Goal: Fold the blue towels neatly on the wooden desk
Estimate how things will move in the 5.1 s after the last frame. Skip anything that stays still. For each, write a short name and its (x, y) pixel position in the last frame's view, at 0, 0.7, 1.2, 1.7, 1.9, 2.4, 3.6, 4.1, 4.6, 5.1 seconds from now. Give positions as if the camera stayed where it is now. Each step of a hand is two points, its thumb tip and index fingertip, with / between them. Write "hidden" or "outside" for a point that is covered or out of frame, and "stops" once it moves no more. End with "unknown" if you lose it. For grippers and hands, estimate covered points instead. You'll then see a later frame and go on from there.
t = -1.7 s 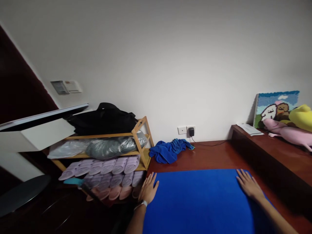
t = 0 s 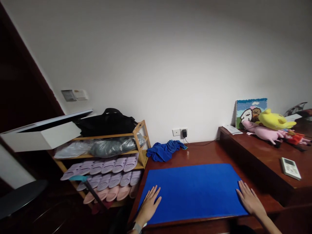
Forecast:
left hand: (160, 197)/(160, 187) (155, 179)/(157, 171) stops
right hand: (238, 192)/(237, 185) (240, 197)/(235, 188) (205, 180)/(205, 173) (195, 175)/(195, 168) (219, 173)/(219, 167) (226, 171)/(227, 167) (229, 173)/(229, 167) (211, 171)/(211, 164) (189, 176)/(190, 169) (227, 173)/(228, 168)

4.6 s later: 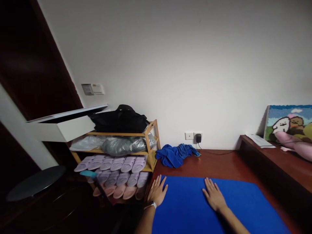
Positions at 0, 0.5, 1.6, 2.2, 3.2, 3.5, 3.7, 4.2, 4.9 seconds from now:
right hand: (203, 190)/(204, 180) (251, 194)/(252, 186) (228, 189)/(229, 180) (248, 189)/(249, 183) (251, 194)/(251, 187) (250, 191)/(252, 185) (223, 186)/(225, 178) (195, 187)/(197, 178) (252, 191)/(255, 186)

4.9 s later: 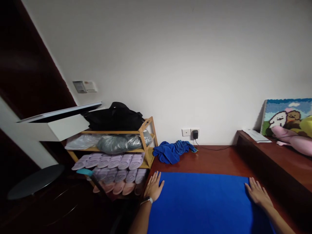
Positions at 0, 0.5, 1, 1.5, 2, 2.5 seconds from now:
left hand: (163, 181)/(160, 172) (163, 181)/(160, 172) (163, 181)/(160, 172) (161, 186)/(162, 177) (164, 207)/(165, 193) (165, 207)/(165, 193)
right hand: (246, 185)/(250, 179) (183, 185)/(185, 175) (247, 187)/(244, 181) (200, 196)/(202, 183) (212, 209)/(213, 195) unknown

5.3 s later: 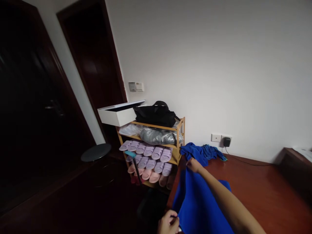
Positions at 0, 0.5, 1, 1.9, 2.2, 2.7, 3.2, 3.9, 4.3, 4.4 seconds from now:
blue microfiber towel: (202, 205) (203, 204) (209, 207) outside outside (256, 223) (237, 213) stops
right hand: (186, 167)/(186, 166) (184, 173)/(181, 171) (205, 169)/(202, 168) outside outside outside/(307, 205) (238, 209)/(240, 201) (246, 208)/(246, 197) (247, 198)/(247, 189) (246, 198)/(247, 189)

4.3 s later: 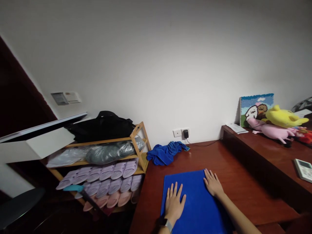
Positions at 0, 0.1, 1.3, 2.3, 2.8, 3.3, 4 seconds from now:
left hand: (184, 196)/(181, 184) (184, 195)/(181, 184) (175, 182)/(173, 174) (175, 180)/(172, 172) (197, 178)/(195, 170) (183, 177)/(179, 170) (188, 175)/(186, 167)

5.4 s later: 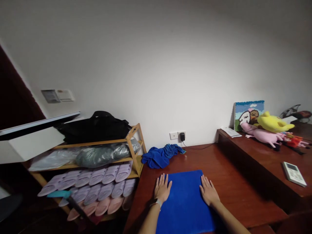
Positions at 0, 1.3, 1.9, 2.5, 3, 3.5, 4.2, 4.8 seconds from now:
left hand: (171, 181)/(168, 174) (169, 200)/(164, 190) (205, 207)/(201, 194) (170, 217)/(165, 202) (185, 212)/(183, 197) (180, 221)/(176, 205) (169, 214)/(165, 199) (178, 201)/(172, 190)
right hand: (200, 185)/(201, 177) (204, 202)/(205, 191) (204, 202)/(204, 190) (207, 211)/(208, 198) (207, 215)/(207, 200) (208, 216)/(208, 202) (204, 201)/(204, 190) (205, 202)/(205, 190)

